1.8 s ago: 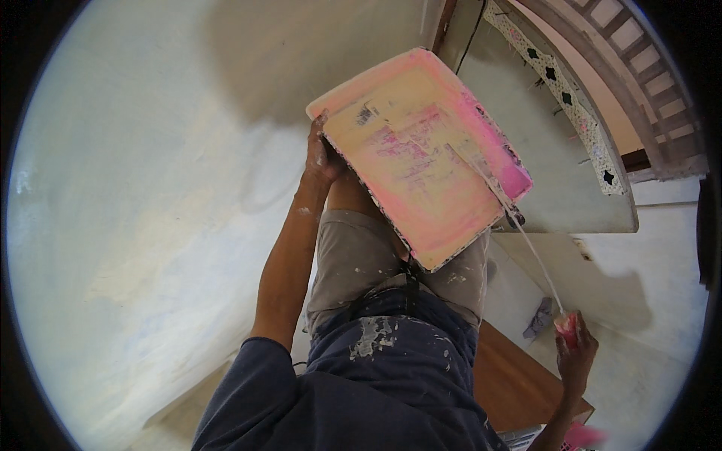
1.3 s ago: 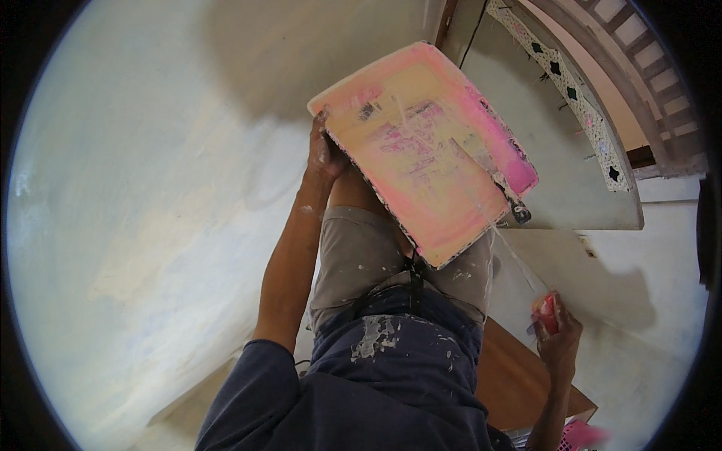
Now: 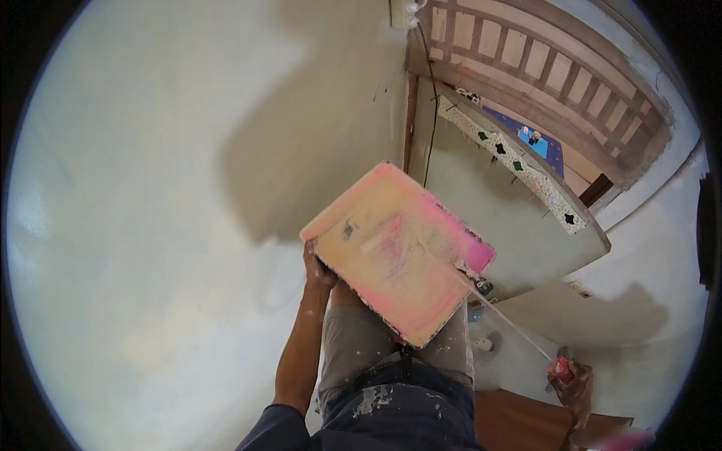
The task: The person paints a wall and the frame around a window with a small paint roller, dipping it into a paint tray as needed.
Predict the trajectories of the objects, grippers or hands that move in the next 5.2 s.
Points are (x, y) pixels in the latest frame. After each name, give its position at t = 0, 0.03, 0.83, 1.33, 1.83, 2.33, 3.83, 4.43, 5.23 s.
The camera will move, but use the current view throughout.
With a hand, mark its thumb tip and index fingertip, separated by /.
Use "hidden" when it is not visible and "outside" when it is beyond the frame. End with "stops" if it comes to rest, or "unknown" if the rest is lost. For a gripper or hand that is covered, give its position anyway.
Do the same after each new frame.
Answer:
pink paint tray: (397, 250) (397, 252) (372, 278) (379, 279) (386, 273) (383, 274) stops
small long-handled paint roller: (474, 291) (474, 286) (426, 143) (416, 95) (415, 63) (414, 60) (387, 176) (379, 203) (364, 78)
left hand: (310, 236)/(327, 227) (309, 238)/(326, 229) (287, 279)/(303, 266) (298, 279)/(310, 267) (304, 270)/(317, 257) (302, 271)/(314, 261) (298, 277)/(308, 270) stops
right hand: (554, 377)/(566, 365) (554, 373)/(566, 362) (480, 236)/(485, 233) (465, 178)/(472, 175) (463, 150)/(470, 147) (459, 140)/(462, 138) (438, 244)/(445, 239) (427, 264)/(434, 258) (425, 175)/(433, 168)

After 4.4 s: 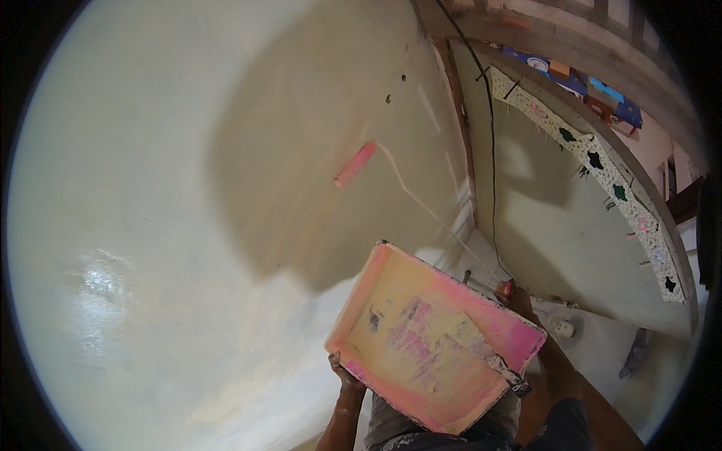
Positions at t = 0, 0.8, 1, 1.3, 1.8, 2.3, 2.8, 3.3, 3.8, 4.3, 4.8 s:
pink paint tray: (432, 336) (432, 334) (434, 329) (430, 330) (432, 327) (433, 328) (428, 327) (429, 322) stops
small long-handled paint roller: (434, 216) (363, 68) (388, 86) (427, 182) (336, 47) (433, 210) (412, 178) (285, 41) outside outside outside
left hand: (335, 350)/(350, 335) (339, 353)/(352, 330) (340, 353)/(353, 330) (340, 355)/(355, 330) (338, 352)/(354, 329) (339, 354)/(353, 333) (342, 353)/(354, 331) (339, 349)/(356, 323) (340, 344)/(359, 320) stops
right hand: (495, 292)/(503, 283) (484, 198)/(495, 183) (492, 213)/(502, 200) (508, 271)/(517, 264) (473, 191)/(485, 173) (513, 290)/(516, 286) (511, 264)/(521, 258) (459, 197)/(477, 172) (475, 52)/(493, 40) (495, 157)/(507, 150) (448, 64)/(467, 50)

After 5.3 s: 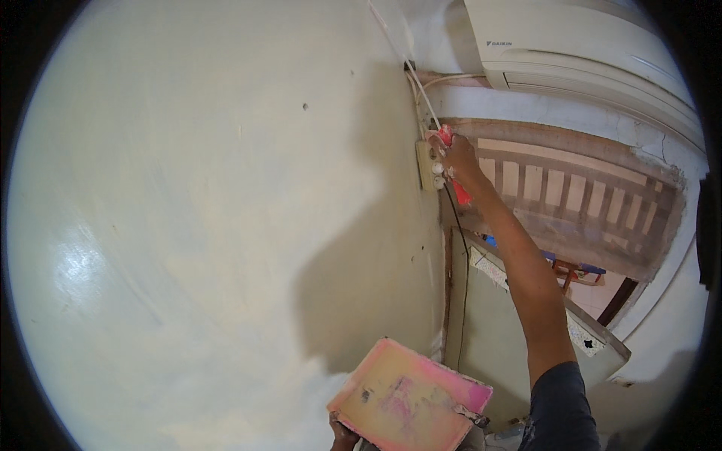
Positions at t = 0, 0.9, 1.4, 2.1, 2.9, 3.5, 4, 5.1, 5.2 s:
pink paint tray: (410, 397) (407, 403) (407, 404) (405, 407) (410, 410) (408, 413) (406, 415) (404, 410) (411, 407)
small long-handled paint roller: (415, 77) (450, 230) (452, 239) (443, 233) (439, 273) (427, 292) (425, 293) (420, 213) (435, 232)
left hand: (335, 406)/(353, 393) (332, 411)/(350, 399) (334, 409)/(348, 399) (328, 412)/(345, 400) (330, 414)/(344, 404) unknown
right hand: (441, 157)/(447, 150) (489, 336)/(499, 330) (495, 335)/(504, 326) (485, 310)/(490, 307) (476, 329)/(476, 338) (456, 357)/(463, 353) (455, 359)/(462, 352) (459, 296)/(465, 295) (463, 309)/(468, 310)

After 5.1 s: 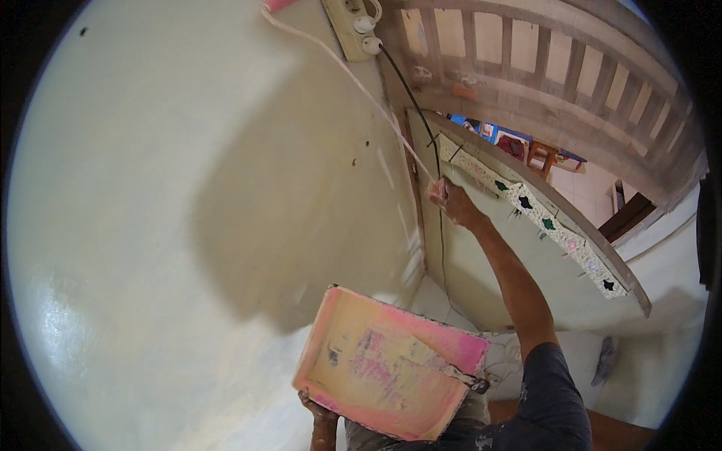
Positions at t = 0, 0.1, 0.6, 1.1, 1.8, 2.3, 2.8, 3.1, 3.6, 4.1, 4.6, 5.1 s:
small long-handled paint roller: (367, 94) (393, 115) (388, 65) (369, 35) (454, 184) (487, 315) (434, 386) (423, 394) (466, 394) (477, 393) (447, 395) (476, 386)
left hand: (303, 389)/(315, 367) (305, 386)/(318, 364) (307, 381)/(324, 359) (302, 382)/(319, 359) (305, 375)/(322, 355) stops
right hand: (438, 198)/(446, 198) (445, 215)/(452, 216) (449, 168)/(459, 168) (424, 146)/(429, 140) (517, 309)/(531, 294) (555, 434)/(567, 419) (526, 444)/(532, 431) (520, 448)/(524, 432) outside/(578, 429) outside/(588, 431) (551, 445)/(557, 427) (580, 437)/(586, 426)

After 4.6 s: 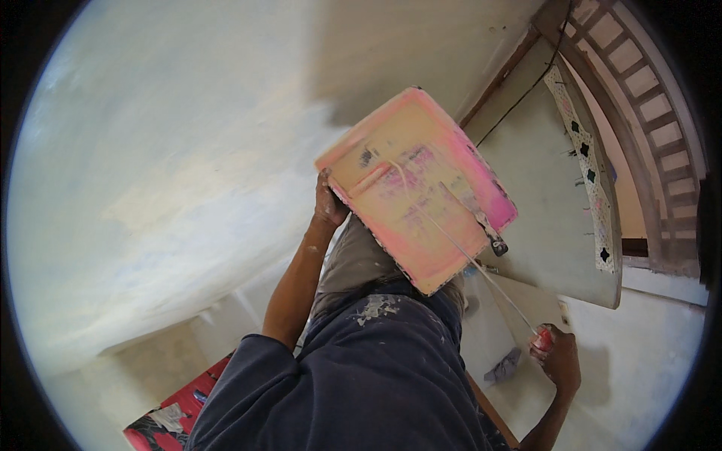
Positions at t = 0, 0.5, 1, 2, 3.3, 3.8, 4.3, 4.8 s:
pink paint tray: (416, 188) (416, 188) (419, 185) (421, 158) (438, 147) (428, 135) (435, 140) (441, 138)
small long-handled paint roller: (460, 249) (474, 262) (479, 230) outside hidden hidden hidden hidden
left hand: (328, 167)/(348, 157) (328, 165)/(348, 156) (324, 164)/(351, 157) (319, 155)/(347, 142) (326, 148)/(350, 137) (304, 160)/(333, 140) (310, 159)/(341, 136) (310, 160)/(340, 136)
right hand: (533, 349)/(543, 332) (541, 365)/(548, 358) (524, 338)/(536, 333) (590, 121)/(596, 120) (619, 11)/(613, 11) unknown

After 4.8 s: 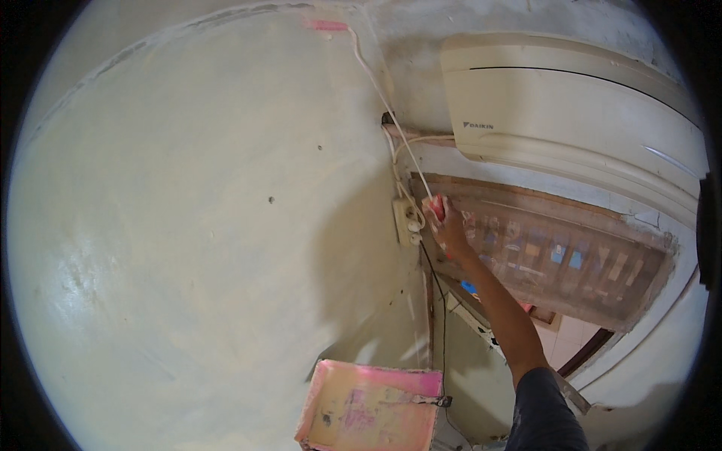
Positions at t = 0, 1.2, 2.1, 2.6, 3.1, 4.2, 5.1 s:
small long-handled paint roller: (393, 120) (406, 167) (403, 163) (409, 194) (399, 174) (399, 197) (389, 274)
right hand: (427, 208)/(438, 201) (426, 245)/(436, 237) (429, 251)/(437, 245) (445, 286)/(453, 278) (421, 258)/(431, 248) (417, 286)/(428, 277) (382, 350)/(392, 353)

